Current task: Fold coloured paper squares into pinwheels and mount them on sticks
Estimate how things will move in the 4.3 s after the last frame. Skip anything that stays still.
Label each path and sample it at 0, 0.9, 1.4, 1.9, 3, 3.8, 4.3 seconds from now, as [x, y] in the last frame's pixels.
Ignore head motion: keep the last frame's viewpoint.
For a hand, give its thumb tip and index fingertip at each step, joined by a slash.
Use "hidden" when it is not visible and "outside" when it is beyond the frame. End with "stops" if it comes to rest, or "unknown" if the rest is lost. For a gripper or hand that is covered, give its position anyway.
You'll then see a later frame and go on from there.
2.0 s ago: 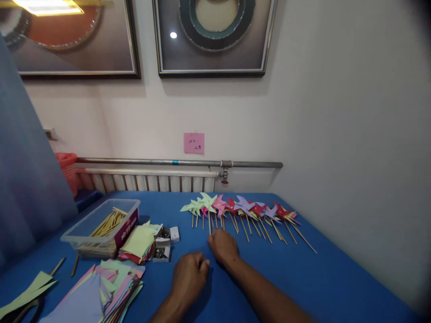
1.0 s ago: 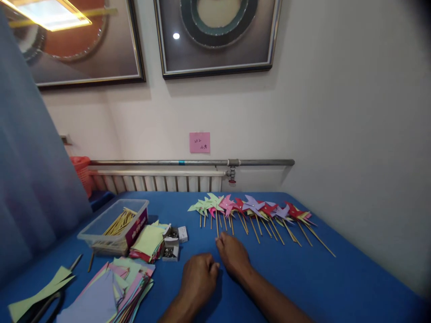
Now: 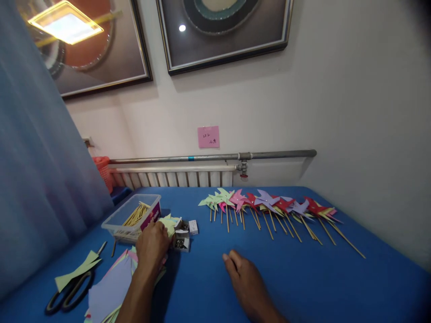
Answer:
light green paper square: [167, 225] [165, 214] [228, 242] [227, 253] [222, 251] stops
left hand: [164, 226]/[164, 232] [160, 220]/[163, 223] [225, 256]/[229, 266] [217, 241]/[214, 244] [225, 244]/[224, 243] [227, 249]/[224, 244] [230, 252]/[225, 246]
right hand: [223, 253]/[231, 272] [223, 253]/[232, 272] [232, 240]/[230, 251] [235, 242]/[227, 244] [224, 249]/[219, 245] [226, 247]/[224, 255] [223, 247]/[221, 251]

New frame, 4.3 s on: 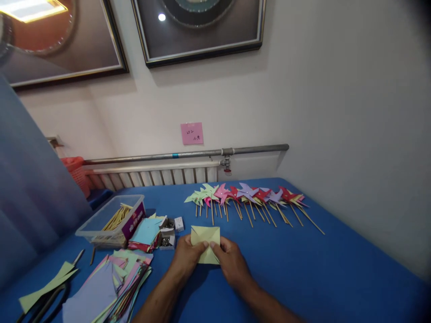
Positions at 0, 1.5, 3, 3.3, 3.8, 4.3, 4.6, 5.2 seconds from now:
left hand: [212, 243]/[209, 238] [211, 242]/[210, 240] [210, 239]/[209, 239] [210, 239]/[209, 238] [207, 236]/[202, 240] [200, 229]/[197, 234] [204, 233]/[199, 237] [202, 238]/[203, 242]

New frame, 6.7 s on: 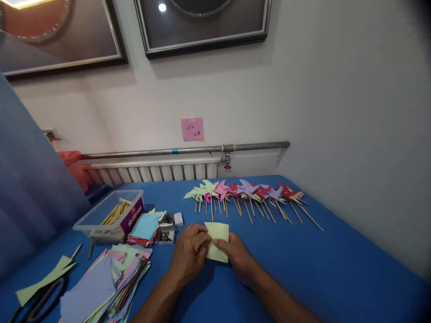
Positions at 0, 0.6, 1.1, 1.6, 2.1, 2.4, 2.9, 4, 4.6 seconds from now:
light green paper square: [217, 242] [217, 241] [213, 242] [213, 242] [213, 242] [213, 242] [213, 242] [204, 237] [203, 234]
left hand: [204, 239]/[213, 243] [206, 240]/[214, 244] [210, 236]/[206, 243] [209, 234]/[205, 243] [208, 234]/[205, 241] [209, 233]/[204, 242] [210, 235]/[205, 241] [205, 235]/[208, 232] [204, 230]/[206, 230]

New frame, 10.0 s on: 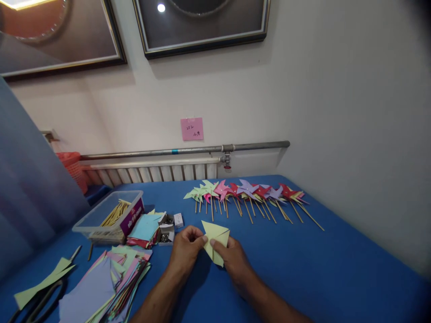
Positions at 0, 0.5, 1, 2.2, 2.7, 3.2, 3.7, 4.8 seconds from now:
light green paper square: [214, 241] [213, 241] [212, 241] [204, 233] [207, 231] [210, 233] [210, 240] [210, 239]
left hand: [210, 234]/[201, 239] [208, 232]/[202, 238] [208, 240]/[203, 243] [205, 235]/[205, 239] [210, 231]/[208, 236] [210, 230]/[209, 233] [210, 241]/[206, 241] [210, 240]/[211, 240]
right hand: [209, 238]/[207, 238] [208, 239]/[207, 240] [205, 241]/[203, 241] [210, 239]/[201, 231] [205, 235]/[204, 228] [210, 232]/[207, 226] [203, 242]/[201, 238] [208, 239]/[205, 233]

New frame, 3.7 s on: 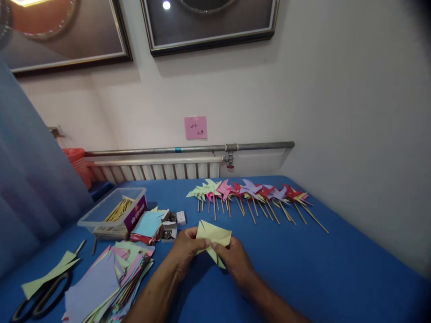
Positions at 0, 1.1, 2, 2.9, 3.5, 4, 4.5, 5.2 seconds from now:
left hand: [214, 240]/[209, 239] [213, 239]/[214, 238] [214, 240]/[214, 238] [208, 231]/[203, 236] [209, 238]/[213, 244] [201, 235]/[204, 238] [208, 235]/[212, 243] [209, 239]/[215, 245]
right hand: [207, 241]/[204, 236] [211, 237]/[208, 232] stops

